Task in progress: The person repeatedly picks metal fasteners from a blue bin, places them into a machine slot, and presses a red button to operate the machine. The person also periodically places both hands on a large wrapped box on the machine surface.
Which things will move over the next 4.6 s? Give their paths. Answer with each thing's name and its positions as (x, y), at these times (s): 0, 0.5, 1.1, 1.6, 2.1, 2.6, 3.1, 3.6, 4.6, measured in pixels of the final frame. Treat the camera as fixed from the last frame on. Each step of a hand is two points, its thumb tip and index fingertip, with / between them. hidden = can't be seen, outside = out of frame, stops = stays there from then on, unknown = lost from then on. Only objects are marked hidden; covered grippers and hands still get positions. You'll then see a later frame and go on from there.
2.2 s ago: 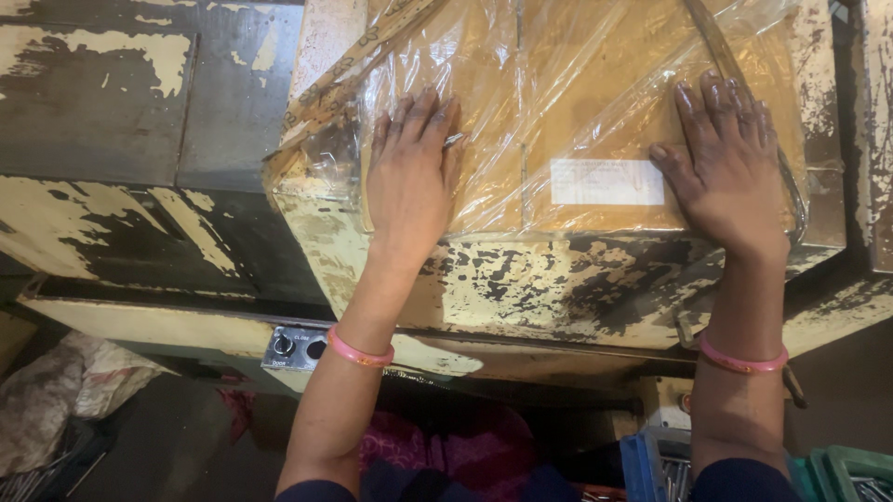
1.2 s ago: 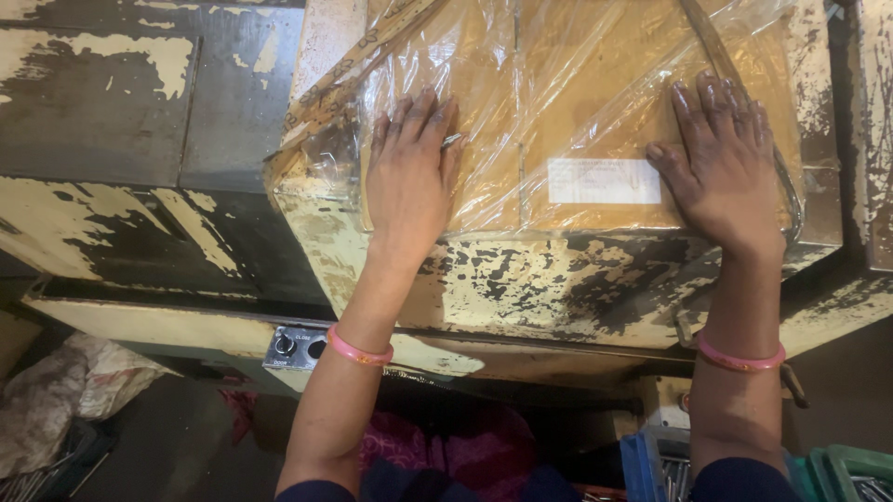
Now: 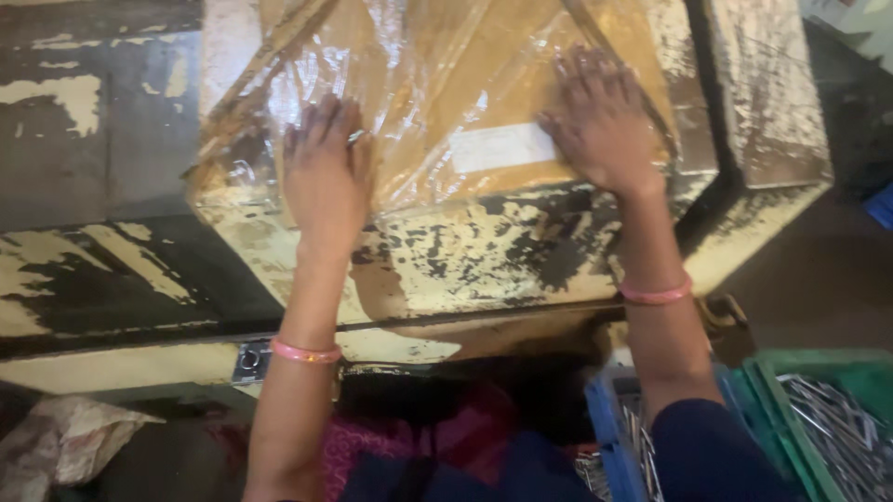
cream sliding machine door with plastic-wrapped cardboard top: (460, 188) (460, 188) (448, 178) (344, 166) (207, 215) (217, 216) (215, 213) (220, 216) (152, 238)
slim steel pin: (356, 137) (594, 279) (761, 308) (737, 277) (596, 223) (549, 159) (514, 112) (497, 96) hidden
slim steel pin: hidden hidden hidden hidden (515, 97) (506, 98) (508, 107) (509, 115) hidden
black rotary switch knob: (250, 360) (250, 360) (250, 360) (250, 360) (250, 360) (250, 360) (250, 360) (250, 360) (310, 372)
left hand: (363, 137)/(349, 103) (606, 280)/(620, 238) (666, 253)/(671, 256) (575, 248)/(584, 244) (432, 282)/(447, 297) (431, 296)/(445, 305) (427, 297)/(440, 306) (422, 301)/(435, 304) (312, 364)/(309, 369)
right hand: (542, 115)/(564, 56) (570, 299)/(573, 283) (772, 304)/(745, 293) (732, 274)/(730, 269) (601, 219)/(589, 216) (508, 106)/(512, 101) (538, 90)/(531, 85) (515, 77)/(501, 88) (496, 83)/(489, 83)

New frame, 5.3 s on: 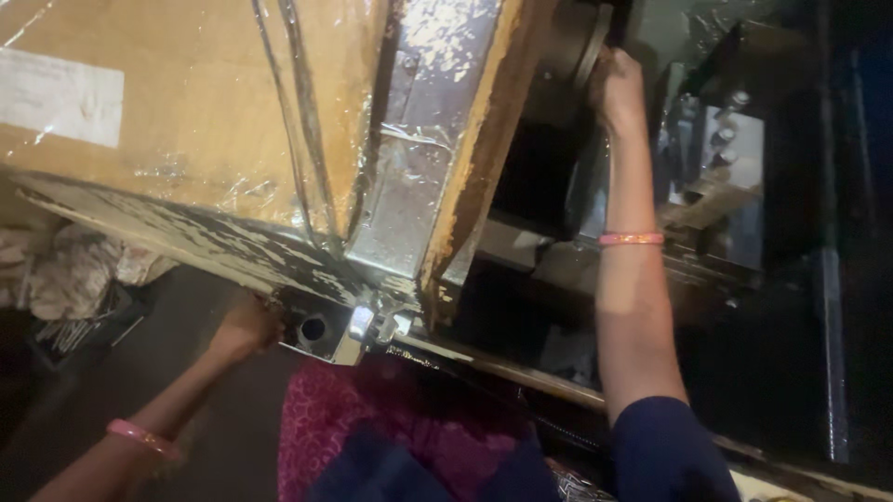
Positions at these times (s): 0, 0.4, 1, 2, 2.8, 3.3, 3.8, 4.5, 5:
cream sliding machine door with plastic-wrapped cardboard top: (84, 174) (84, 174) (42, 168) (395, 185) (492, 235) stops
slim steel pin: hidden (613, 149) (599, 240) outside hidden hidden hidden hidden hidden
slim steel pin: hidden hidden hidden hidden hidden hidden outside (541, 413) (409, 239)
black rotary switch knob: (274, 315) (277, 316) (260, 379) (260, 379) (260, 379) (260, 379) (260, 379) (260, 379) hidden
left hand: (282, 313)/(275, 322) (286, 308)/(268, 314) (398, 361)/(367, 306) outside/(698, 416) outside outside outside (556, 426)/(565, 411) (390, 252)/(394, 237)
right hand: (603, 47)/(593, 60) (612, 49)/(603, 77) (602, 201)/(586, 172) outside outside outside outside outside/(737, 487) outside

